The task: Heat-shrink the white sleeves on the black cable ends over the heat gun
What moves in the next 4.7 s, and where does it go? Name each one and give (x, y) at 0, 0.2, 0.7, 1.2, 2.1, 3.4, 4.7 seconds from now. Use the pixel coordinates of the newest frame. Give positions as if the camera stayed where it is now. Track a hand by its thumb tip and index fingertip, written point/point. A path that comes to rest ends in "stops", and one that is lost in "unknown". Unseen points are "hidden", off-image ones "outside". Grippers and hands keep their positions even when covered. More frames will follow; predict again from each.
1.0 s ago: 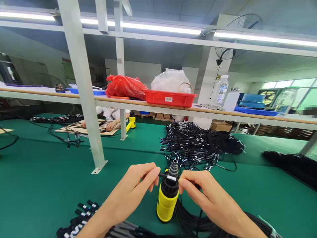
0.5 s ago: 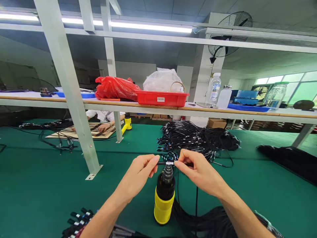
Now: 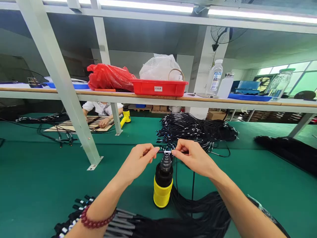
left hand: (161, 147)/(154, 160) (162, 146)/(155, 159) (163, 148)/(156, 159) (162, 149)/(157, 156) stops
right hand: (173, 152)/(179, 157) (173, 151)/(179, 156) (173, 151)/(178, 156) (173, 152)/(178, 155) (174, 152)/(174, 156) (175, 150)/(177, 157) (190, 157)/(189, 154)

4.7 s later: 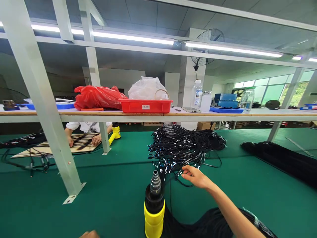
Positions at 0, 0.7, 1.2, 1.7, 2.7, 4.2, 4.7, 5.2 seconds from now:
black cable with white sleeve: hidden outside (143, 214) (154, 183) (156, 172) stops
right hand: (182, 174)/(181, 170) (186, 169)/(184, 164) (157, 221)/(145, 208) (160, 179)/(166, 186) (161, 171)/(166, 173) (162, 168)/(163, 178) (163, 169)/(162, 176) (162, 168)/(163, 180)

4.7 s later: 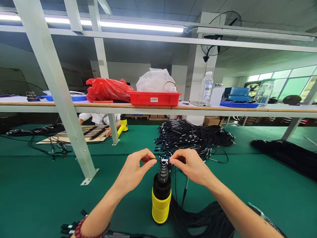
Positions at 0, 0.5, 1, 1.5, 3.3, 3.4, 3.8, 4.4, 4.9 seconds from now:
black cable with white sleeve: hidden hidden hidden hidden hidden (131, 191) (163, 164) (166, 162) (165, 161)
left hand: (157, 159)/(155, 164) (156, 156)/(151, 168) (156, 156)/(152, 164) (155, 154)/(148, 169) unknown
right hand: (171, 159)/(169, 165) (170, 158)/(171, 169) (170, 159)/(172, 168) (171, 161)/(171, 172) (191, 162)/(185, 160) (184, 177)/(175, 167) (175, 165)/(181, 175) (170, 160)/(178, 166) (169, 160)/(176, 166)

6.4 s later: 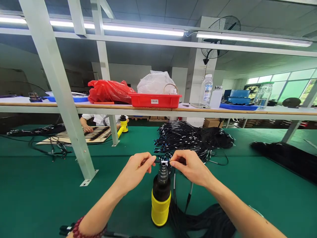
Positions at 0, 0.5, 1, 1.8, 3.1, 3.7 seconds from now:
right hand: (171, 162)/(172, 167) (171, 160)/(171, 168) (172, 161)/(171, 167) (170, 162)/(171, 168) (170, 160)/(173, 174) (171, 158)/(176, 168)

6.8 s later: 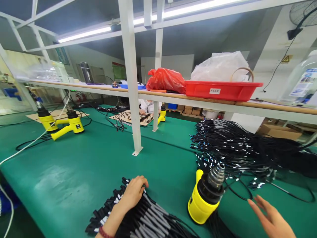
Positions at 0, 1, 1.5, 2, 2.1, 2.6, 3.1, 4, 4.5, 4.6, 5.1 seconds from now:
black cable with white sleeve: hidden hidden (274, 206) (235, 171) (234, 168) (228, 161) (227, 159) stops
right hand: (251, 200)/(251, 197) (297, 225)/(279, 212) (284, 210)/(273, 213) (248, 170)/(255, 182) (245, 168)/(252, 178) (237, 162)/(242, 170) (235, 161)/(239, 167) (236, 162)/(232, 166) (238, 161)/(233, 168) (238, 161)/(233, 168) (237, 164)/(235, 165)

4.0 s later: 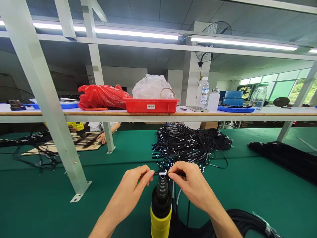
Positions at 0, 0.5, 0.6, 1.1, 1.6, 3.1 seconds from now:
left hand: (154, 169)/(150, 185) (155, 170)/(150, 184) (154, 168)/(148, 186) (155, 172)/(153, 174) (154, 171)/(152, 178) (154, 169)/(148, 185)
right hand: (171, 173)/(168, 179) (172, 171)/(170, 179) (172, 171)/(170, 179) (173, 173)/(171, 175) (171, 172)/(172, 179) (171, 174)/(172, 186)

